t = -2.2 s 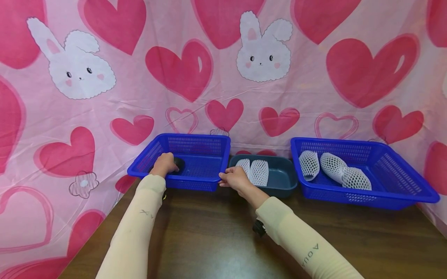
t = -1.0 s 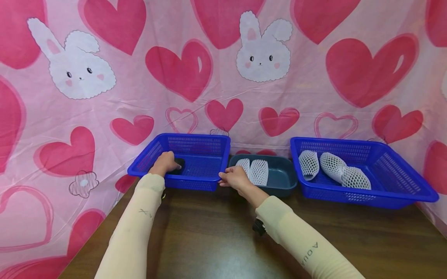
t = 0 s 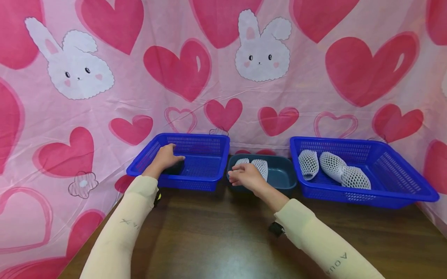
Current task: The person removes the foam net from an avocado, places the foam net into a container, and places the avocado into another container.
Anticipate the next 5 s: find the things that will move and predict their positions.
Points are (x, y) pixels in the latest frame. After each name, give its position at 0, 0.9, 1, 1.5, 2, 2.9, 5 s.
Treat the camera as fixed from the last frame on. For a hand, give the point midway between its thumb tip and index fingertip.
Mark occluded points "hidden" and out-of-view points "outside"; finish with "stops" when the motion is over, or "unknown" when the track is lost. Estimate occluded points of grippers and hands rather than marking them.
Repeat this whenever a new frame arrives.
left hand: (178, 151) (199, 149) (204, 150) (231, 161) (258, 176) (287, 179) (303, 179)
right hand: (230, 172) (267, 160) (272, 159) (297, 157) (323, 157) (357, 159) unknown

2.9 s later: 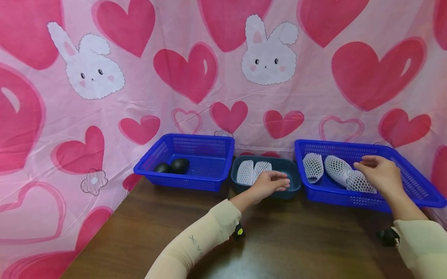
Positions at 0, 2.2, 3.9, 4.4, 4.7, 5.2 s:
dark green avocado: (360, 183) hidden hidden hidden hidden (359, 153)
white foam net sleeve: (360, 182) hidden hidden hidden hidden (360, 158)
left hand: (291, 181) (307, 182) (307, 181) (307, 182) (306, 182) (297, 179)

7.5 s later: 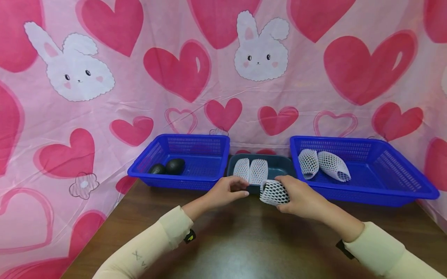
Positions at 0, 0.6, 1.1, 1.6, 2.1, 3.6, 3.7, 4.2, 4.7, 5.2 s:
dark green avocado: (277, 192) (267, 201) (260, 208) stops
white foam net sleeve: (275, 192) (265, 201) (258, 208) (257, 210) (258, 210) (260, 209) (261, 209) (263, 209) stops
left hand: (249, 191) (245, 198) (245, 203) (246, 208) (248, 207) (252, 210) (252, 210) (253, 211) stops
right hand: (277, 194) (266, 203) (260, 210) (258, 212) (258, 212) (262, 211) (264, 212) (269, 212) stops

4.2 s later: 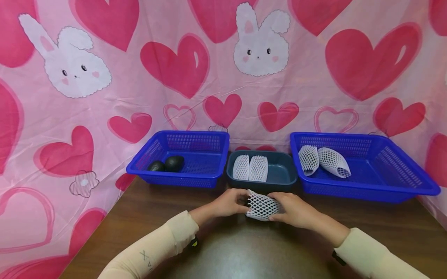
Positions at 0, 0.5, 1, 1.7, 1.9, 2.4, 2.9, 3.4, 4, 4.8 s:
dark green avocado: (260, 206) (259, 206) (258, 205) (256, 206) (255, 205) (251, 203) (245, 197) stops
white foam net sleeve: (263, 206) (264, 206) (264, 206) (267, 208) (268, 208) (272, 207) (282, 201) (286, 193) (282, 169) (276, 159)
left hand: (253, 208) (256, 207) (256, 210) (255, 210) (254, 208) (253, 202) (247, 197) (244, 197) stops
right hand: (269, 210) (270, 209) (271, 210) (272, 212) (274, 212) (281, 210) (290, 202) (297, 196) (294, 175) (287, 164)

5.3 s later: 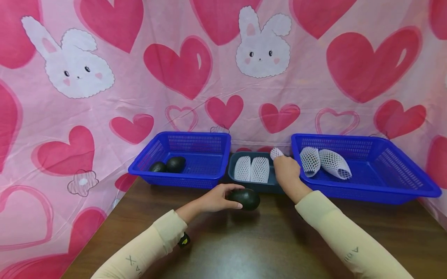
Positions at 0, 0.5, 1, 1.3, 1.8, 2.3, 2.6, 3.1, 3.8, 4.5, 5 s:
dark green avocado: (243, 199) (243, 199) (242, 198) (242, 198) (243, 198) (242, 197) (242, 197) (241, 195) (232, 176) (211, 158) (196, 151)
white foam net sleeve: (277, 156) (274, 159) (274, 162) (273, 164) (273, 167) (271, 169) (273, 170) (279, 171) stops
left hand: (244, 199) (244, 198) (244, 197) (243, 197) (243, 197) (243, 197) (243, 197) (242, 194) (231, 176) (209, 156) (195, 150)
right hand: (282, 165) (275, 168) (275, 169) (273, 174) (274, 175) (276, 176) (277, 176) (281, 171) (270, 155) (241, 167) (229, 172)

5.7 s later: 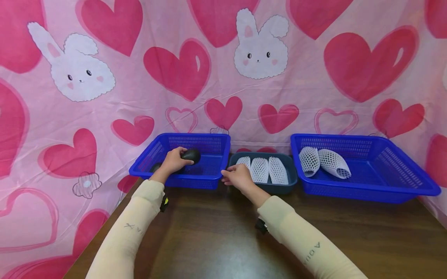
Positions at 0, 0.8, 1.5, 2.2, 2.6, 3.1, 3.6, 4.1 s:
dark green avocado: (191, 157) (192, 164) (190, 168) (187, 169) stops
left hand: (188, 157) (191, 164) (187, 171) (182, 169) (181, 168) (177, 171) (176, 173) (180, 170)

